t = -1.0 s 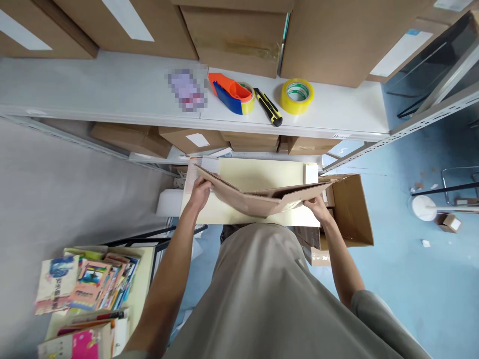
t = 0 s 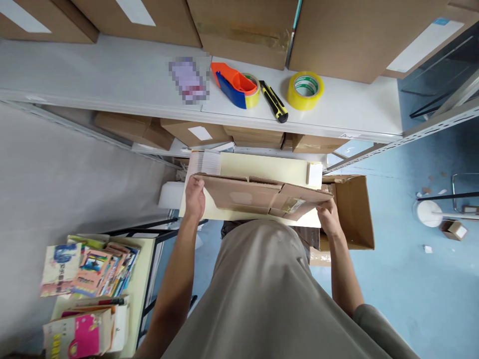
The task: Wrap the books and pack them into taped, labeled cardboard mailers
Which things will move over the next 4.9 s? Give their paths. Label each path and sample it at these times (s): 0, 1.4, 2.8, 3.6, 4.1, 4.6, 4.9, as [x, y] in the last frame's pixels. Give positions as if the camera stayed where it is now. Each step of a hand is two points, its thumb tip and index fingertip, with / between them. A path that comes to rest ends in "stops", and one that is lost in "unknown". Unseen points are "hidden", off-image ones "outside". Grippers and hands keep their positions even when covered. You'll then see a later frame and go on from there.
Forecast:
brown cardboard mailer box: [262, 196] [257, 181] [257, 194] [252, 193] [258, 183] [258, 177] [257, 195]
left hand: [202, 179]/[202, 178] [203, 174]/[195, 176] [234, 188]/[221, 171] [220, 184]/[215, 178] [224, 175]/[222, 169] [227, 170]/[224, 163] [225, 189]/[221, 180]
right hand: [317, 204]/[314, 189] [312, 194]/[317, 215] [280, 198]/[307, 172] [289, 189]/[289, 180] [293, 174]/[294, 173] [293, 166]/[294, 165] [292, 189]/[292, 185]

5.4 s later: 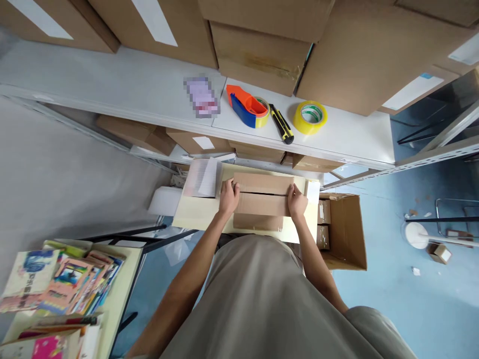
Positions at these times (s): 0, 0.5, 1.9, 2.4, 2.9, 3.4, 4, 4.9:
orange and blue tape dispenser: [248, 107] [248, 107] [248, 141] [256, 196] [246, 208] [242, 212] [238, 208] [238, 183]
left hand: [237, 184]/[236, 180] [239, 185]/[235, 184] [236, 174]/[233, 168] [248, 217]/[247, 213] [222, 214]/[219, 195] [201, 211]/[206, 199] [212, 193]/[218, 200] [236, 188]/[236, 193]
right hand: [293, 185]/[292, 185] [292, 190]/[292, 189] [240, 153]/[249, 148] [250, 211]/[255, 205] [241, 222]/[251, 210] [237, 225]/[241, 210] [226, 209]/[246, 209] [223, 183]/[241, 182]

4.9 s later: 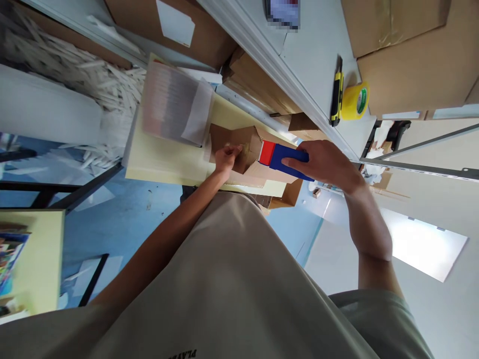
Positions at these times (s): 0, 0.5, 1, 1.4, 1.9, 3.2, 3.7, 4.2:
brown cardboard mailer box: [253, 158] [252, 163] [255, 166] [258, 169] [258, 172] [274, 169] [277, 167] [279, 166]
orange and blue tape dispenser: [286, 160] [284, 163] [278, 167] [284, 167] [282, 168] [305, 175] [327, 176] [322, 172]
left hand: [242, 145]/[238, 150] [251, 158]/[247, 144] [266, 167]/[260, 142] [262, 162]/[266, 140] [259, 165]/[261, 150] [262, 168]/[252, 160] [264, 168]/[253, 157] [266, 171]/[265, 154]
right hand: [280, 160]/[295, 162] [280, 164]/[293, 165] [274, 167]/[288, 169] [279, 169]/[291, 167] [274, 170]/[287, 168] [300, 178]/[306, 177] [328, 176]/[326, 175] [323, 174]/[321, 173]

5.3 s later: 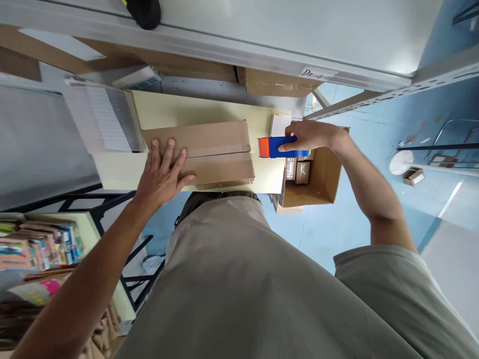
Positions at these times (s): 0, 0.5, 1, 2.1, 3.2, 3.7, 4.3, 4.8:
brown cardboard mailer box: [202, 155] [203, 155] [202, 155] [156, 185] [168, 174] [188, 166] [161, 167] [167, 153]
orange and blue tape dispenser: [284, 148] [288, 148] hidden outside outside stops
left hand: [197, 177]/[187, 149] [196, 176]/[187, 150] [197, 177]/[187, 150] [62, 64]/outside [149, 163]/[155, 170] [157, 187]/[164, 176] [102, 141]/[129, 137] [125, 157]/[145, 154]

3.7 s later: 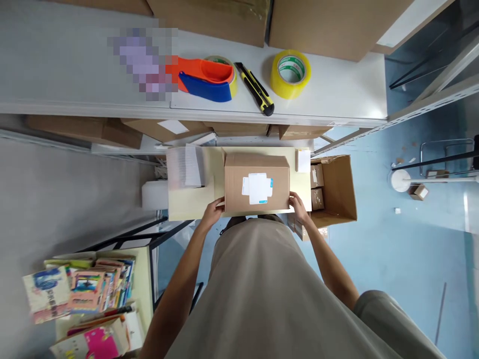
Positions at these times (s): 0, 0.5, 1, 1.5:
brown cardboard mailer box: [257, 183] [253, 180] [251, 173] [251, 172]
left hand: [226, 206]/[227, 199] [213, 171]/[218, 170] [215, 182]/[218, 183] [233, 182]/[236, 176]
right hand: [291, 195]/[286, 193] [300, 173]/[289, 172] [292, 180]/[286, 181] [264, 174]/[260, 173]

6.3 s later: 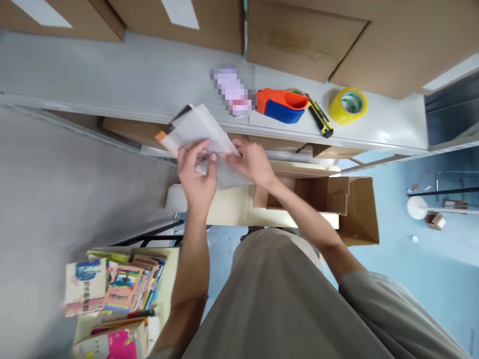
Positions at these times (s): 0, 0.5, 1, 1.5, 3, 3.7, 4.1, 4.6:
brown cardboard mailer box: [301, 191] [301, 191] [301, 191] [301, 191] [299, 197] [296, 197] [289, 186] [289, 186]
books in translucent white wrap: [207, 146] [321, 183] [291, 194] [289, 197] [301, 191] hidden hidden hidden
left hand: [214, 157]/[211, 142] [316, 182]/[325, 179] [283, 191]/[287, 190] [282, 191]/[287, 189] [280, 200]/[271, 170] [270, 192]/[271, 190] [263, 183]/[257, 176] [262, 184]/[262, 180]
right hand: [224, 153]/[227, 155] [326, 180]/[320, 170] [300, 194]/[295, 189] [297, 191]/[294, 189] [328, 207]/[338, 188] [324, 200]/[320, 200] [318, 188]/[314, 186] [318, 188]/[311, 186]

